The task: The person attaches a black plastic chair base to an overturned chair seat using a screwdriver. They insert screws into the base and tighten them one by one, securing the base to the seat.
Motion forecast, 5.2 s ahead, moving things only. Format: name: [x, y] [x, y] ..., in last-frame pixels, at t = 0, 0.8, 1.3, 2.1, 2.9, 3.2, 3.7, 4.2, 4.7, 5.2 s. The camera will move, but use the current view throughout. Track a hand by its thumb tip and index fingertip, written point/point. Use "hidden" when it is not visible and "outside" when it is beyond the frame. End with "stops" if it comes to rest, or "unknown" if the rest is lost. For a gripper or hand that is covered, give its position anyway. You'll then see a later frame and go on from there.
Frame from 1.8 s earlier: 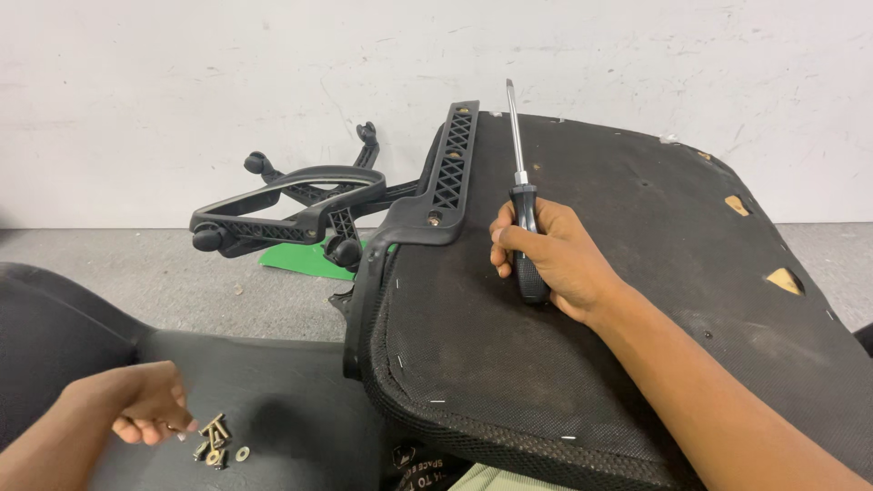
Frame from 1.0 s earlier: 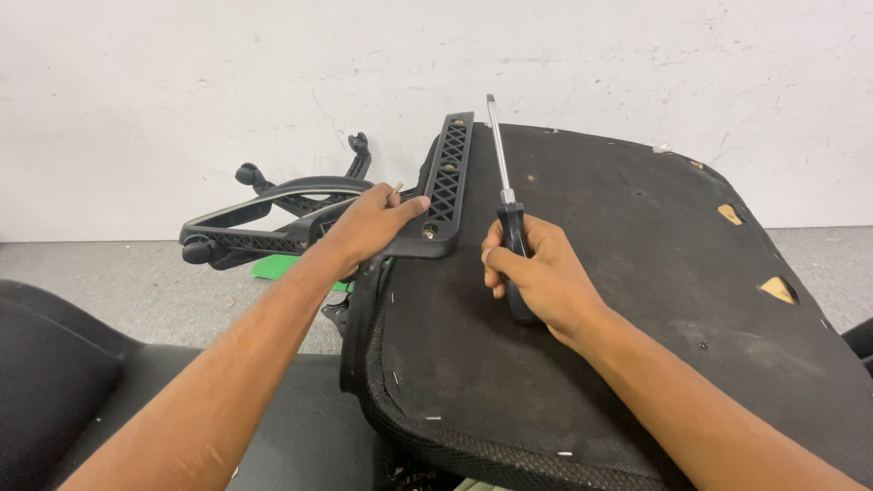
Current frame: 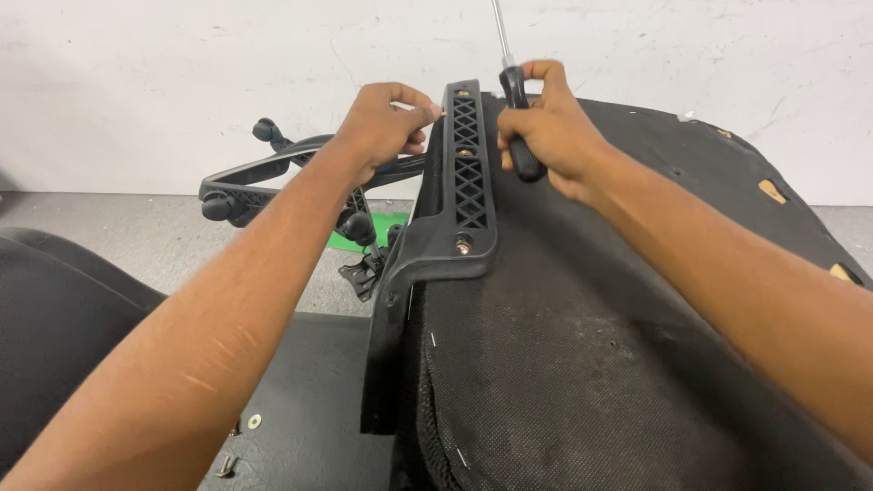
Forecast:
black-handled screwdriver: [510, 71] [541, 99] [535, 122] [543, 120] [547, 123] stops
brass screw: [442, 113] [428, 139] [443, 138] [456, 128] [457, 117] [455, 121] [453, 128] [456, 125] [459, 122] [463, 119]
left hand: [435, 115]/[428, 114] [428, 126]/[427, 120] [445, 139]/[439, 135] [457, 134]/[457, 132] [459, 123]/[455, 107] [453, 120]/[458, 109] [450, 127]/[459, 124] [456, 128]/[460, 122] [461, 128]/[450, 122] [465, 126]/[463, 117]
right hand: [498, 125]/[516, 76] [564, 115]/[596, 103] [562, 129]/[578, 122] [573, 125]/[586, 124] [579, 126]/[591, 123] [575, 128]/[588, 126] [576, 130]/[589, 126] [577, 129]/[590, 126] stops

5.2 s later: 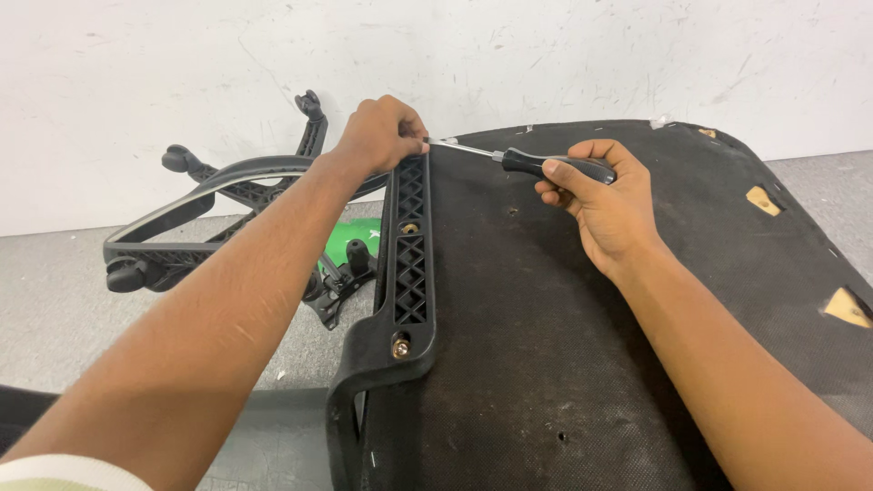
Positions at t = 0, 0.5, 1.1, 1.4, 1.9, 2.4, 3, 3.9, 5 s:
black-handled screwdriver: [518, 160] [491, 73] [475, 57] [465, 55] [480, 61] [480, 68] [425, 55] [442, 75] [469, 67]
left hand: [422, 150]/[420, 139] [422, 151]/[413, 136] [430, 154]/[415, 141] [430, 155]/[416, 143] [429, 155]/[419, 141] [431, 159]/[421, 142] [431, 165]/[409, 148] [414, 168]/[422, 145] [412, 167]/[421, 143]
right hand: [553, 164]/[568, 152] [519, 38]/outside [493, 13]/outside [494, 28]/outside [509, 30]/outside [511, 35]/outside [414, 4]/outside [445, 38]/outside [489, 38]/outside

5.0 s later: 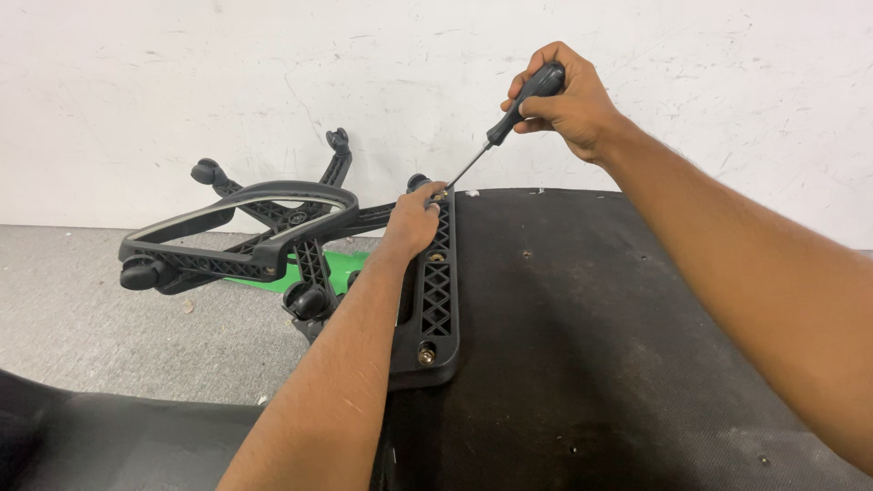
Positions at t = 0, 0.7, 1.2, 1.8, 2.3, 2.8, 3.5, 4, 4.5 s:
black-handled screwdriver: [502, 128] [499, 130] [497, 132] [497, 134] [492, 129] [490, 132] [479, 130] [457, 117] [444, 114]
left hand: [434, 207]/[443, 186] [434, 208]/[443, 186] [434, 211]/[442, 191] [435, 212]/[436, 192] [437, 211]/[439, 193] [436, 213]/[439, 195] [459, 221]/[424, 223] [459, 221]/[429, 190] [458, 223]/[428, 190]
right hand: [522, 107]/[529, 74] [528, 100]/[526, 63] [521, 96]/[512, 79] [519, 91]/[518, 73] [500, 96]/[507, 72] [497, 89]/[508, 79] [502, 96]/[496, 67] [457, 77]/[459, 50] [436, 65]/[435, 10]

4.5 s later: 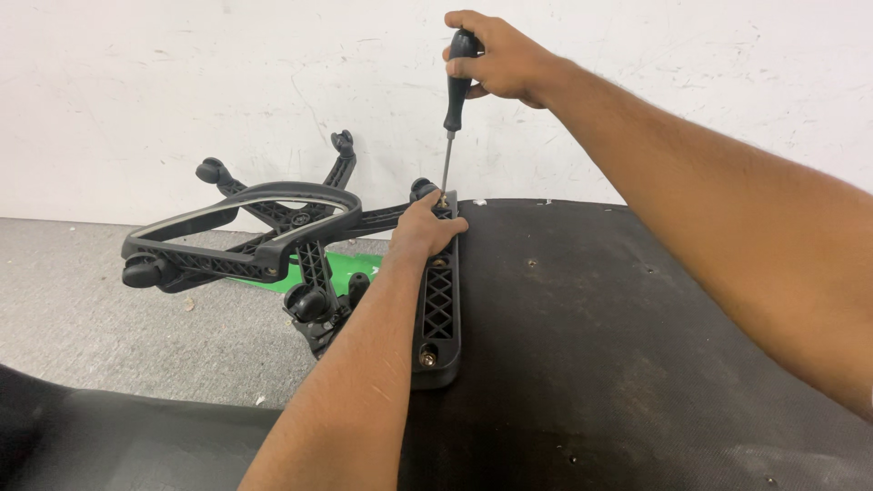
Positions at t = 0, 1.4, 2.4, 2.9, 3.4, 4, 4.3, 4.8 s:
black-handled screwdriver: [454, 116] [443, 120] [451, 123] [542, 164] [535, 203] [530, 211] [528, 210] [522, 212]
left hand: [464, 227]/[434, 192] [461, 229]/[430, 194] [460, 226]/[429, 190] [441, 194]/[434, 195] stops
right hand: [447, 66]/[448, 9] [438, 62]/[450, 35] [438, 70]/[455, 58] [573, 157]/[588, 170] [554, 216]/[578, 213] [539, 235]/[565, 227] [537, 234]/[563, 225] [531, 237]/[557, 227]

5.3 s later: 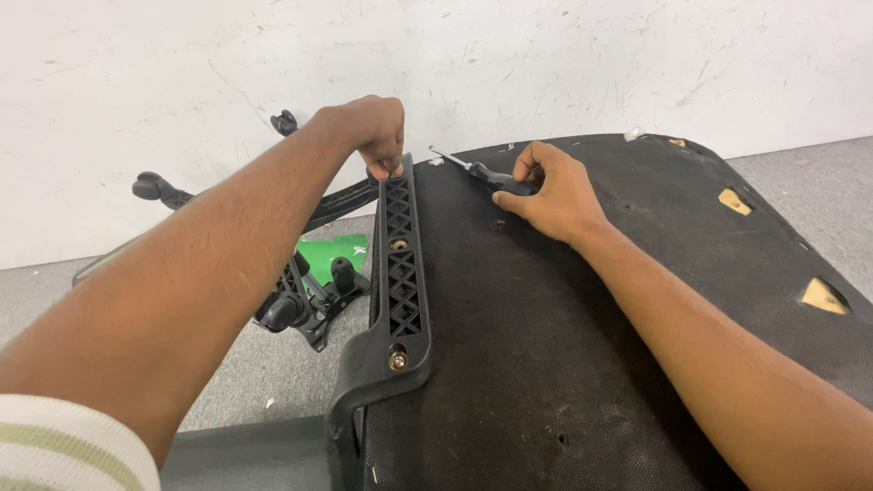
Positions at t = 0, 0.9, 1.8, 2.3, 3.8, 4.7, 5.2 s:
black-handled screwdriver: [484, 175] [440, 69] [400, 72] [377, 80] [393, 72] [388, 83] [383, 101]
left hand: [388, 171]/[386, 171] [395, 177]/[399, 145] [406, 181]/[398, 151] [411, 185]/[391, 164] [406, 181]/[395, 151] [408, 167]/[402, 161] [408, 176]/[406, 176]
right hand: [499, 200]/[525, 184] outside [378, 11]/outside [355, 11]/outside [379, 18]/outside [382, 43]/[345, 0] [362, 61]/[337, 28]

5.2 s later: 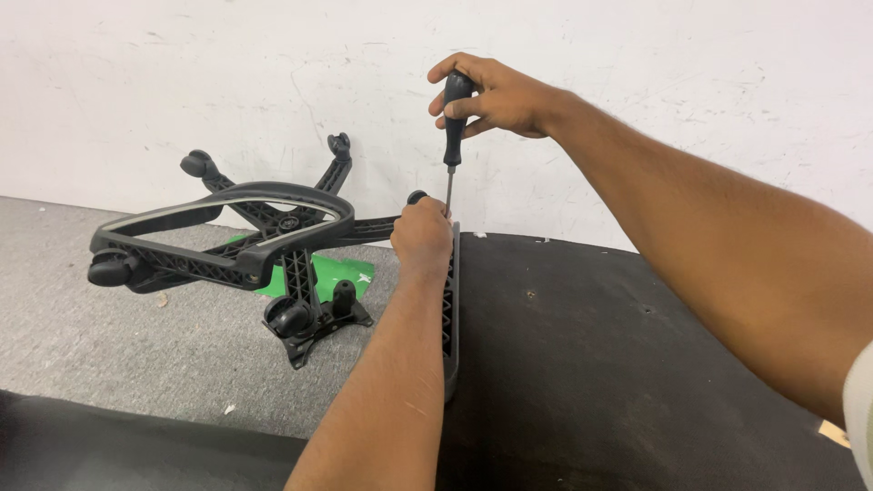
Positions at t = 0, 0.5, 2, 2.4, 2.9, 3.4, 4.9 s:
left hand: [446, 218]/[443, 217] [439, 217]/[446, 212] [442, 223]/[444, 210] [446, 227]/[443, 206] [444, 232]/[441, 206] [454, 239]/[425, 206] [443, 244]/[429, 211]
right hand: [448, 113]/[434, 79] [455, 108]/[443, 84] [435, 90]/[441, 89] [428, 96]/[428, 71] [433, 96]/[429, 73] [445, 128]/[458, 84] [440, 105]/[474, 113]

